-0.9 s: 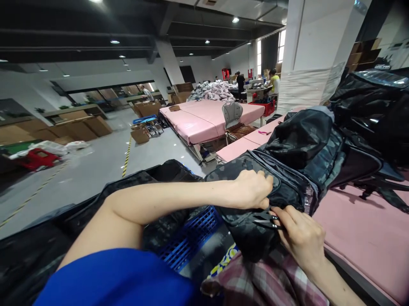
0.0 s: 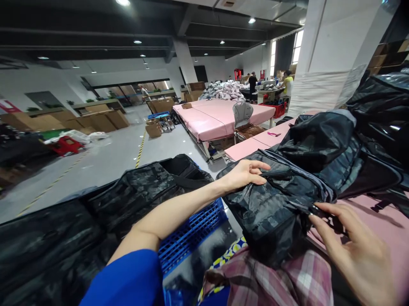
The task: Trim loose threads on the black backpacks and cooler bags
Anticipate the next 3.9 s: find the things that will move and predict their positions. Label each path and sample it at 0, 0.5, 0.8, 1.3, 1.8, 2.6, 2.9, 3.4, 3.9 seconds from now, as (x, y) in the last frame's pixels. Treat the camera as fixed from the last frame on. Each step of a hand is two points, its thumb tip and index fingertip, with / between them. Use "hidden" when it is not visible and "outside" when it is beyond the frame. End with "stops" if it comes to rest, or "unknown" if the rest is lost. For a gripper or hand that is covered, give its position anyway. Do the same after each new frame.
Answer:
black camouflage cooler bag: (273, 202) (266, 202) (265, 200) (265, 200) (267, 199) (265, 198) (267, 197) (280, 191) (352, 223)
small black thread snips: (308, 210) (285, 204) (281, 204) (279, 202) (307, 200) (284, 201) (275, 203) (383, 215) (378, 240)
left hand: (267, 183)/(271, 171) (265, 185)/(271, 172) (264, 185)/(270, 171) (263, 185)/(268, 171) (267, 182)/(273, 168) (271, 180)/(277, 166) (270, 180)/(275, 166) (271, 161)/(271, 143) (276, 178)/(274, 173)
right hand: (312, 220)/(313, 210) (293, 212)/(293, 205) (290, 210)/(289, 203) (291, 209)/(288, 205) (299, 207)/(300, 195) (291, 209)/(292, 197) (287, 206)/(285, 205) (381, 219)/(383, 211) (373, 239)/(371, 239)

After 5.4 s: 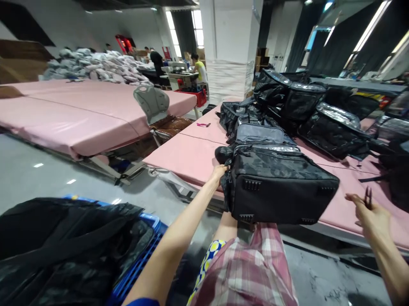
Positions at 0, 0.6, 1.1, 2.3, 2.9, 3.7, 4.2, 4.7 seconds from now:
black camouflage cooler bag: (278, 183) (271, 195) (261, 220) (264, 232) (267, 212) (266, 216) stops
small black thread snips: (368, 200) (342, 196) (316, 200) (305, 195) (324, 228) (261, 244) (261, 242) (266, 243)
left hand: (232, 167)/(229, 168) (224, 189)/(225, 184) (215, 196)/(217, 186) (228, 206)/(225, 207) (216, 214)/(210, 199) (251, 247)/(246, 246) (250, 246)/(247, 246) (254, 254)/(251, 255)
right hand: (345, 194)/(342, 194) (329, 196)/(329, 196) (307, 200)/(308, 198) (301, 202)/(304, 204) (314, 223)/(315, 214) (261, 245)/(260, 243) (262, 242)/(261, 242) (264, 244)/(264, 242)

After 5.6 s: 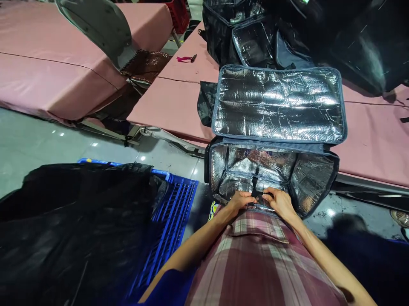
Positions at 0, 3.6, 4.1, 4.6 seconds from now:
black camouflage cooler bag: (272, 167) (260, 166) (264, 168) (268, 170)
small black thread snips: (265, 195) (312, 209) (315, 211) (319, 212)
right hand: (264, 195)/(262, 193) (307, 212)/(310, 215) unknown

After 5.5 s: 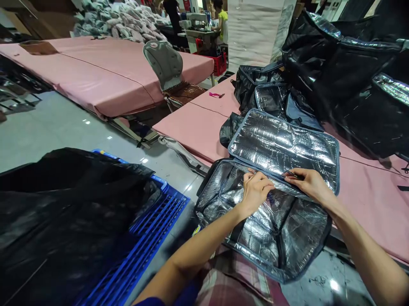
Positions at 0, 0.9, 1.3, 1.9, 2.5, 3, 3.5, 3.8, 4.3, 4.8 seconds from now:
small black thread snips: (293, 175) (287, 183) (287, 180) (285, 182) (286, 181) (282, 179) (292, 184) (293, 185) (266, 172) (267, 173)
left hand: (274, 184)/(273, 187) (274, 193)/(273, 183) (271, 173)/(269, 180) (269, 175)/(266, 181) (272, 175)/(270, 180) (271, 172)/(272, 175) (281, 183)/(277, 185) (282, 196)/(277, 197) (258, 175)/(258, 177) (258, 186)/(256, 187)
right hand: (284, 178)/(286, 177) (297, 185)/(291, 182) (300, 183)/(295, 180) (300, 184)/(289, 182) (293, 183)/(290, 180) (287, 180)/(286, 178) (305, 183)/(298, 182) (305, 186)/(300, 185) (278, 173)/(269, 171) (276, 173)/(270, 170)

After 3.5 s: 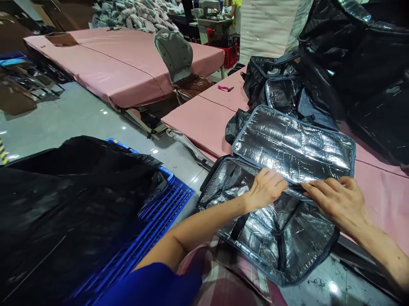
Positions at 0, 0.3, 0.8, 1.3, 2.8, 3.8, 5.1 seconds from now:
small black thread snips: (299, 187) (300, 188) (271, 172) (273, 173) (279, 179) (278, 186) (285, 183)
left hand: (287, 185)/(282, 186) (287, 198)/(281, 199) (263, 174)/(263, 176) (262, 186)/(260, 187) (248, 165)/(251, 163) (253, 171)/(254, 174) (256, 173)/(251, 178)
right hand: (314, 187)/(306, 185) (313, 190)/(307, 188) (285, 174)/(275, 171) (282, 174)/(276, 170) (280, 181)/(279, 173) (280, 189)/(273, 180) (283, 184)/(284, 179)

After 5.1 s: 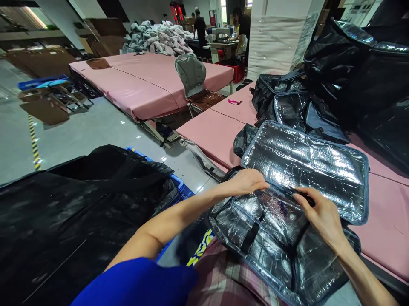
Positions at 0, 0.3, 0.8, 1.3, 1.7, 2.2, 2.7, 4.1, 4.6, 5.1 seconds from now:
small black thread snips: (298, 196) (312, 220) (318, 220) (324, 220) (329, 219) (316, 218) (315, 216) (318, 212) (311, 216) (303, 222)
left hand: (268, 184)/(262, 189) (285, 200)/(283, 199) (290, 201)/(292, 204) (290, 201)/(287, 202) (291, 199)/(289, 200) (292, 202)/(289, 202) (292, 202)/(289, 203) (271, 207)/(279, 211) (289, 199)/(282, 197) (284, 202)/(281, 204)
right hand: (296, 196)/(296, 191) (328, 229)/(311, 213) (323, 233)/(310, 213) (324, 230)/(309, 214) (327, 224)/(333, 212) (316, 219)/(316, 217) (315, 216)/(315, 216) (315, 211)/(313, 208) (323, 222)/(308, 213) (319, 228)/(305, 221)

